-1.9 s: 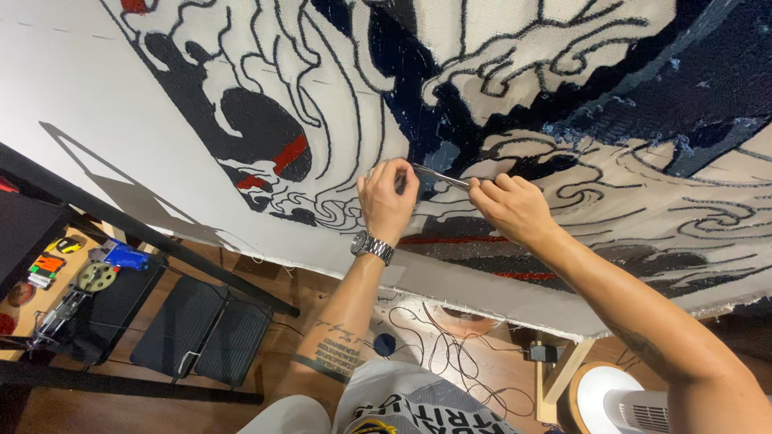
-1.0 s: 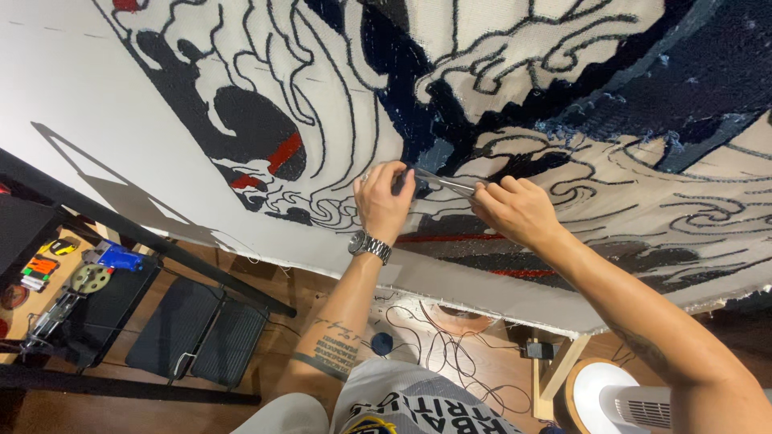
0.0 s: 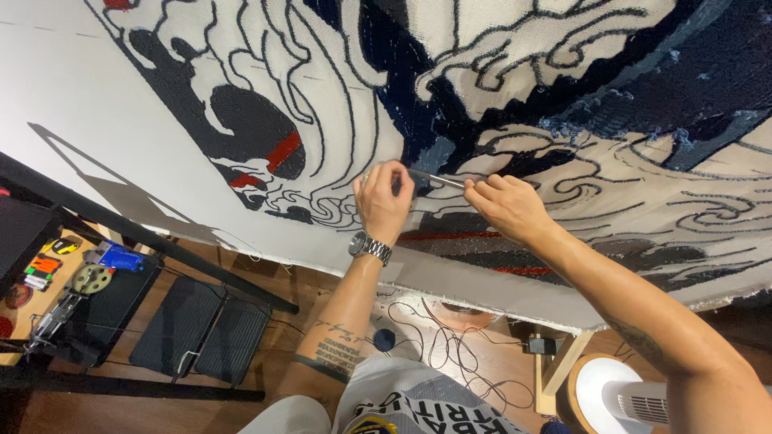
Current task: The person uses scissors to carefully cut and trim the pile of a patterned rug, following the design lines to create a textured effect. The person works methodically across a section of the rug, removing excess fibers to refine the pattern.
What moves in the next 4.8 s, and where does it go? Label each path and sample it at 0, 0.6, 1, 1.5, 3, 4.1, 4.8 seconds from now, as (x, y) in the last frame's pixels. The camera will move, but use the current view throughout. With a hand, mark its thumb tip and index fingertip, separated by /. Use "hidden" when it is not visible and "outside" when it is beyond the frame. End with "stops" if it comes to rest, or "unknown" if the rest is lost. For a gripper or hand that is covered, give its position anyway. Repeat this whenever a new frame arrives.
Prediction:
silver metal scissors: (449, 182) (479, 183) (494, 186) (506, 201) (554, 169) (568, 177) (571, 166)
left hand: (406, 172)/(404, 172) (422, 161)/(412, 135) (455, 183)/(448, 147) (487, 167)/(492, 128) (492, 142)/(500, 123) (542, 139)/(549, 131) (550, 143)/(548, 141)
right hand: (474, 195)/(470, 186) (496, 197)/(503, 183) (514, 208)/(522, 190) (504, 234)/(518, 219) (563, 195)/(574, 179) (577, 211)/(591, 194) (592, 196)/(592, 184)

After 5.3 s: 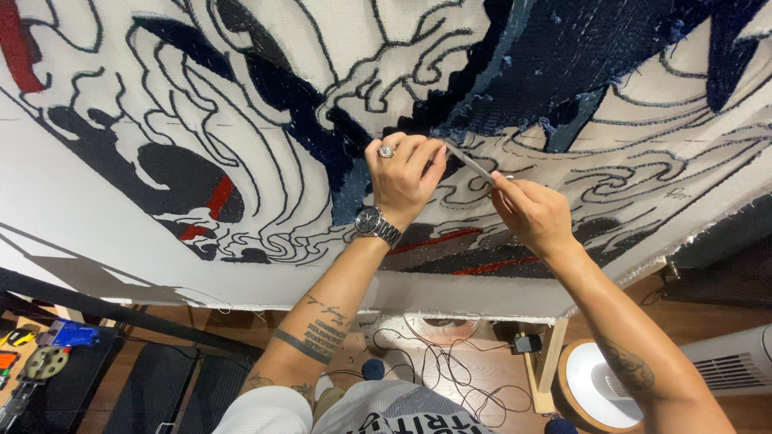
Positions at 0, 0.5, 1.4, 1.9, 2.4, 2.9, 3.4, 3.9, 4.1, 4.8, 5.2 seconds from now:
silver metal scissors: (478, 168) (465, 173) (456, 165) (463, 165) (464, 171) (433, 183) (441, 191) (444, 176) (443, 172) (431, 152) (443, 162)
left hand: (443, 147)/(440, 144) (407, 144)/(403, 133) (392, 138)/(390, 134) (410, 147)/(412, 137) (410, 142)/(411, 130) (443, 184)/(444, 189) (428, 178)/(433, 177) (415, 171)/(403, 132) (416, 168)/(405, 131) (409, 161)/(406, 126) (416, 160)/(409, 127)
right hand: (502, 193)/(495, 181) (475, 197)/(479, 174) (469, 183)/(467, 164) (480, 187)/(480, 168) (473, 194)/(478, 176) (442, 217)/(439, 201) (437, 171)/(426, 161) (418, 154)/(410, 144) (419, 148)/(411, 137) (409, 128)/(405, 119) (422, 143)/(413, 133)

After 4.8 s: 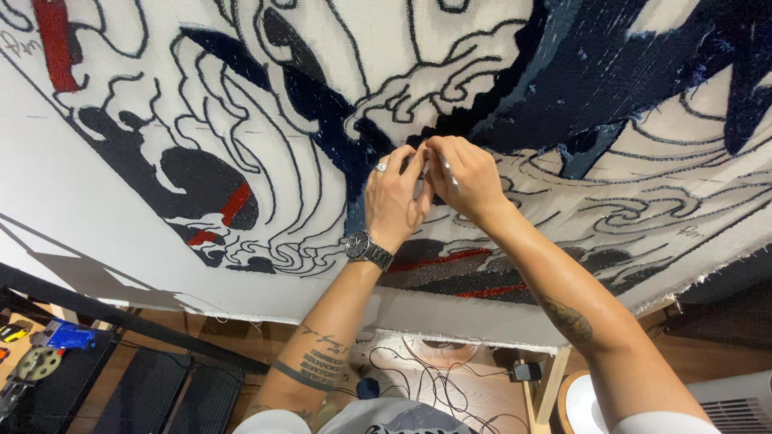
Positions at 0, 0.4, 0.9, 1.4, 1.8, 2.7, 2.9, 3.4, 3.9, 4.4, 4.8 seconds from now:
silver metal scissors: (450, 175) (461, 185) (461, 192) (452, 186) (438, 199) (464, 218) (485, 215) (526, 182) (516, 185) (514, 178) (512, 174)
left hand: (426, 182)/(425, 149) (433, 182)/(429, 150) (428, 189)/(428, 155) (427, 187)/(426, 151) (425, 187)/(423, 150) (465, 216)/(474, 211) (472, 205)/(478, 201) (464, 167)/(462, 159) (465, 176)/(464, 171) stops
right hand: (430, 151)/(427, 142) (441, 166)/(433, 156) (441, 171)/(434, 163) (433, 158)/(428, 149) (430, 174)/(424, 167) (472, 257)/(466, 232) (487, 260)/(488, 233) (553, 202)/(548, 185) (549, 200)/(540, 191) (549, 195)/(543, 187) (546, 187)/(538, 182)

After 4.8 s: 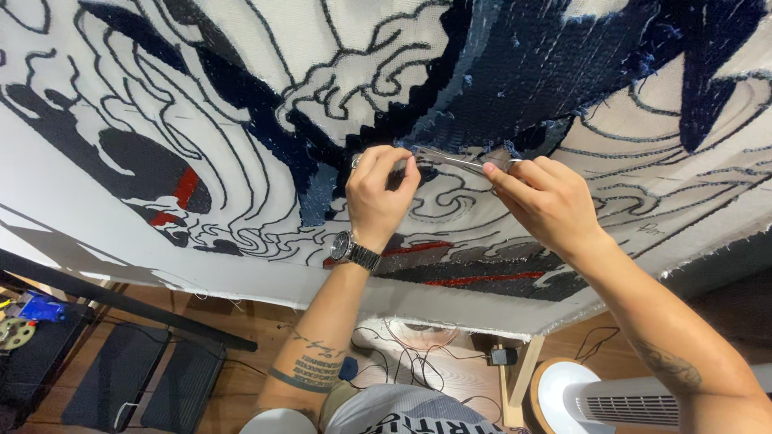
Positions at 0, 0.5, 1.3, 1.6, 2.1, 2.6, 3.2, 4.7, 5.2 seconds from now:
left hand: (412, 160)/(411, 156) (413, 160)/(411, 156) (413, 156)/(411, 145) (407, 153)/(408, 147) (410, 152)/(409, 149) (388, 160)/(388, 168) (407, 152)/(404, 150) (413, 158)/(411, 156) (417, 153)/(415, 147)

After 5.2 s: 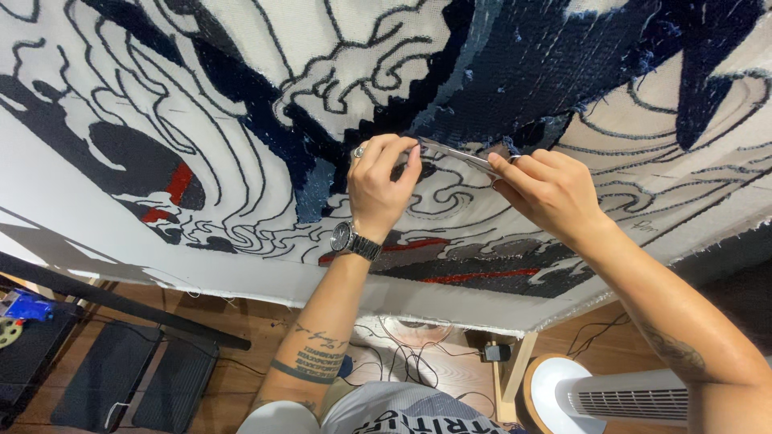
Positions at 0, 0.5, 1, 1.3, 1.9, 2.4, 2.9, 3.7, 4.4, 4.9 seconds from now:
silver metal scissors: (472, 159) (470, 158) (486, 163) (482, 164) (478, 159) (489, 159) (483, 157) (500, 161) (488, 160) (496, 157)
left hand: (417, 149)/(415, 143) (414, 149)/(413, 147) (427, 159)/(413, 157) (420, 156)/(417, 155) (422, 156)/(420, 154) (426, 149)/(422, 140) (425, 146)/(426, 141) (434, 146)/(432, 138) (434, 156)/(433, 156) (426, 145)/(421, 139)
right hand: (500, 178)/(493, 160) (501, 173)/(491, 163) (513, 181)/(513, 165) (512, 178)/(510, 165) (507, 170)/(502, 164) (516, 174)/(516, 160) (509, 172)/(509, 162) (524, 181)/(525, 163) (516, 177)/(512, 161) (517, 177)/(520, 161)

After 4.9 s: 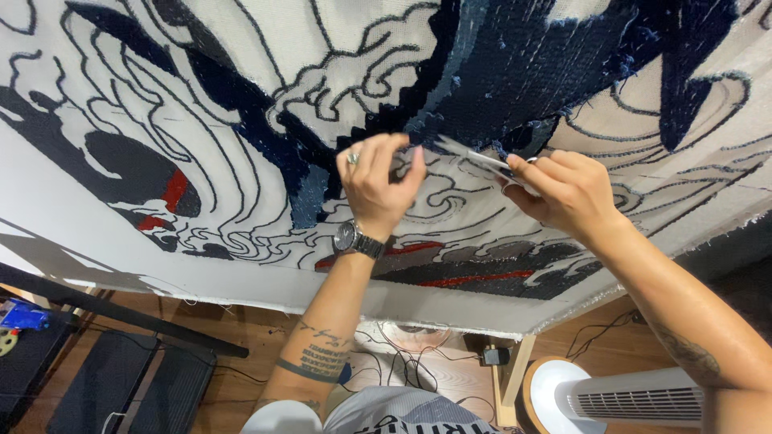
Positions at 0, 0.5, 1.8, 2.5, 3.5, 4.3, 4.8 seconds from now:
silver metal scissors: (487, 162) (474, 154) (465, 149) (460, 148) (482, 149) (471, 147) (468, 145)
left hand: (418, 150)/(413, 144) (408, 138)/(406, 135) (409, 139)/(409, 139) (402, 138)/(400, 135) (419, 146)/(410, 150) (414, 129)/(411, 124) (414, 129)/(411, 128)
right hand: (508, 180)/(510, 164) (498, 173)/(499, 161) (497, 161)/(494, 155) (490, 167)/(484, 149) (506, 167)/(511, 155) (497, 164)/(503, 154) (495, 160)/(493, 152)

